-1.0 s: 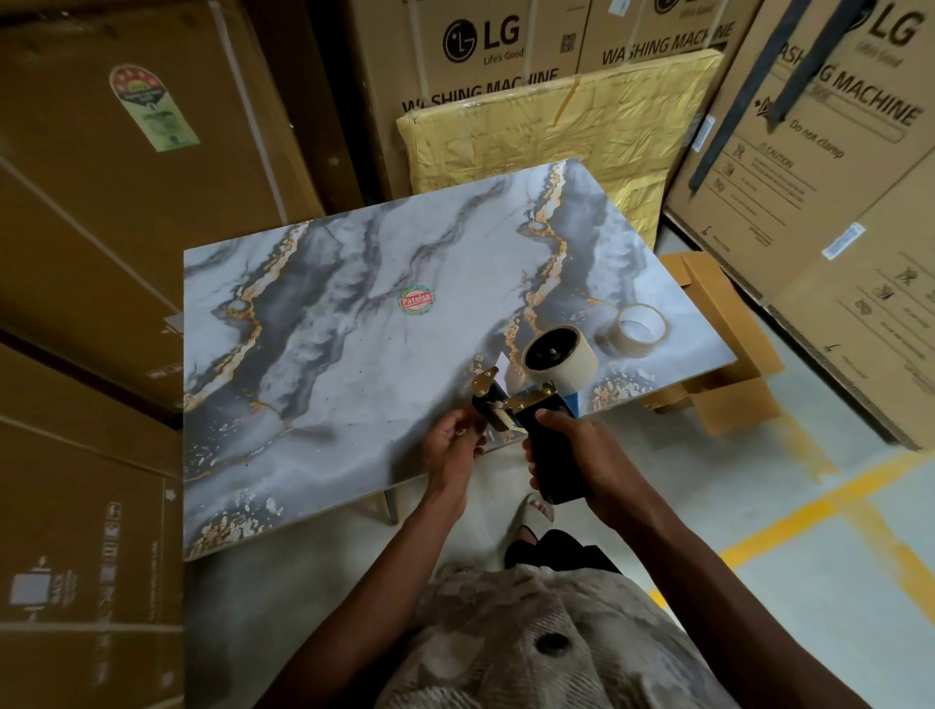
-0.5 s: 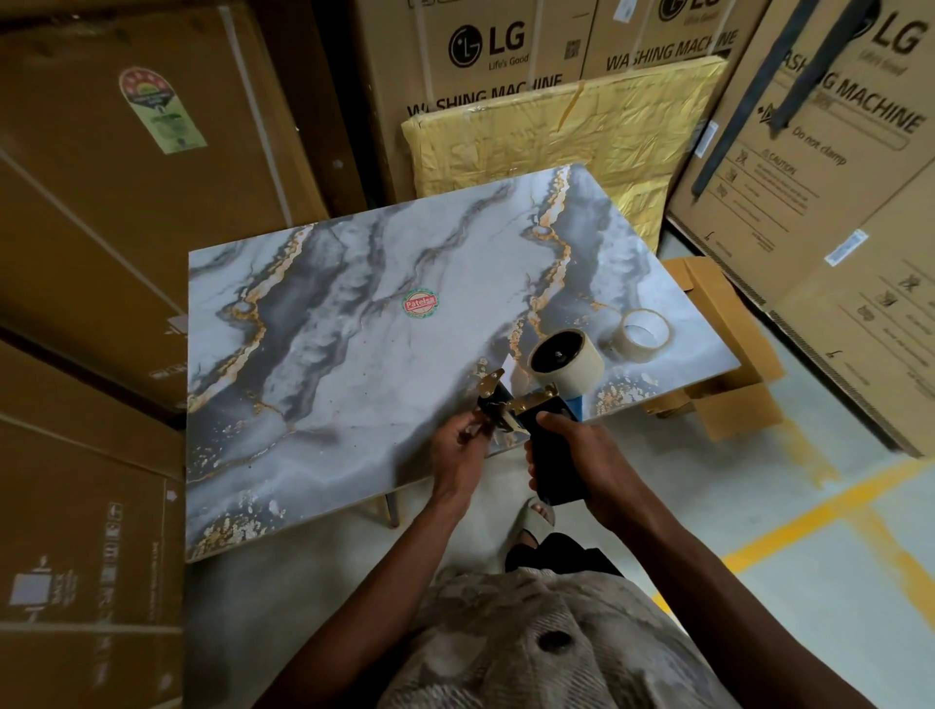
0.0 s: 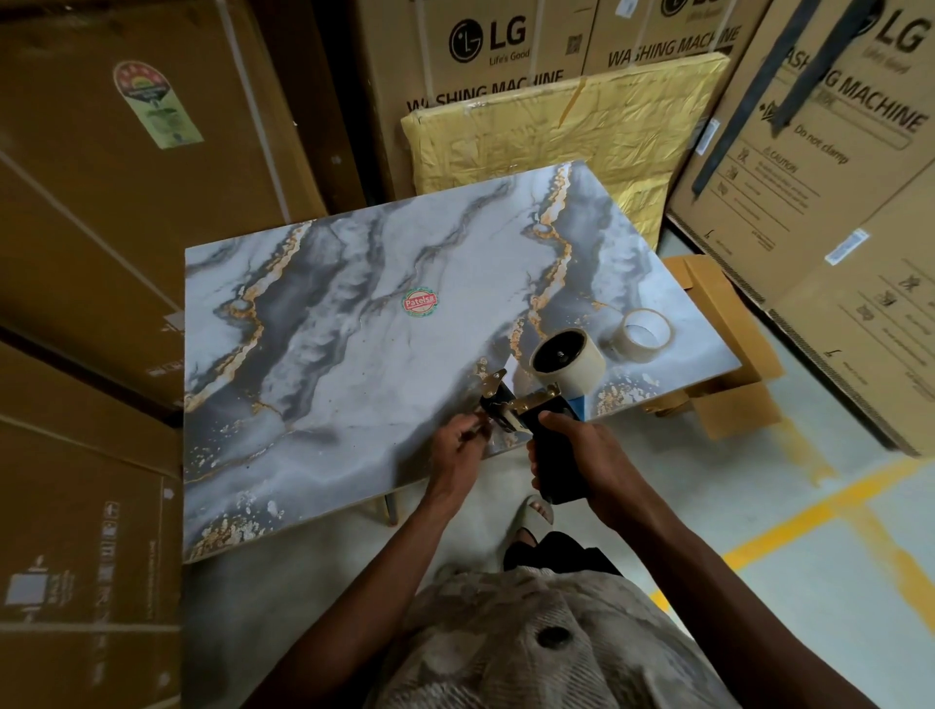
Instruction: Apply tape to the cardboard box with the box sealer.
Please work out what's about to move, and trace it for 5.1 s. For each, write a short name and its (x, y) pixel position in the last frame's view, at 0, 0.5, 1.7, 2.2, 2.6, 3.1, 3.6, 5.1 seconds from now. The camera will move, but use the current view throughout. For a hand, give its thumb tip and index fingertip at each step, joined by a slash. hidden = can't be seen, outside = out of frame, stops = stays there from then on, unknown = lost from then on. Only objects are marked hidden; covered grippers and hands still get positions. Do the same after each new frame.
handheld tape dispenser with black handle: (548, 405) (541, 407) (548, 405) (548, 402) (545, 399) (539, 386) (531, 332) (502, 255)
left hand: (489, 427)/(499, 423) (480, 433)/(492, 425) (491, 422)/(496, 421) (472, 417)/(483, 413) (467, 418)/(487, 419) (474, 421)/(481, 416) (458, 360)/(457, 360) (406, 267)/(409, 266)
right hand: (542, 418)/(531, 438) (537, 419)/(525, 445) (543, 415)/(530, 434) (542, 412)/(527, 430) (540, 409)/(525, 424) (534, 395)/(519, 411) (533, 336)/(512, 356) (508, 251)/(491, 268)

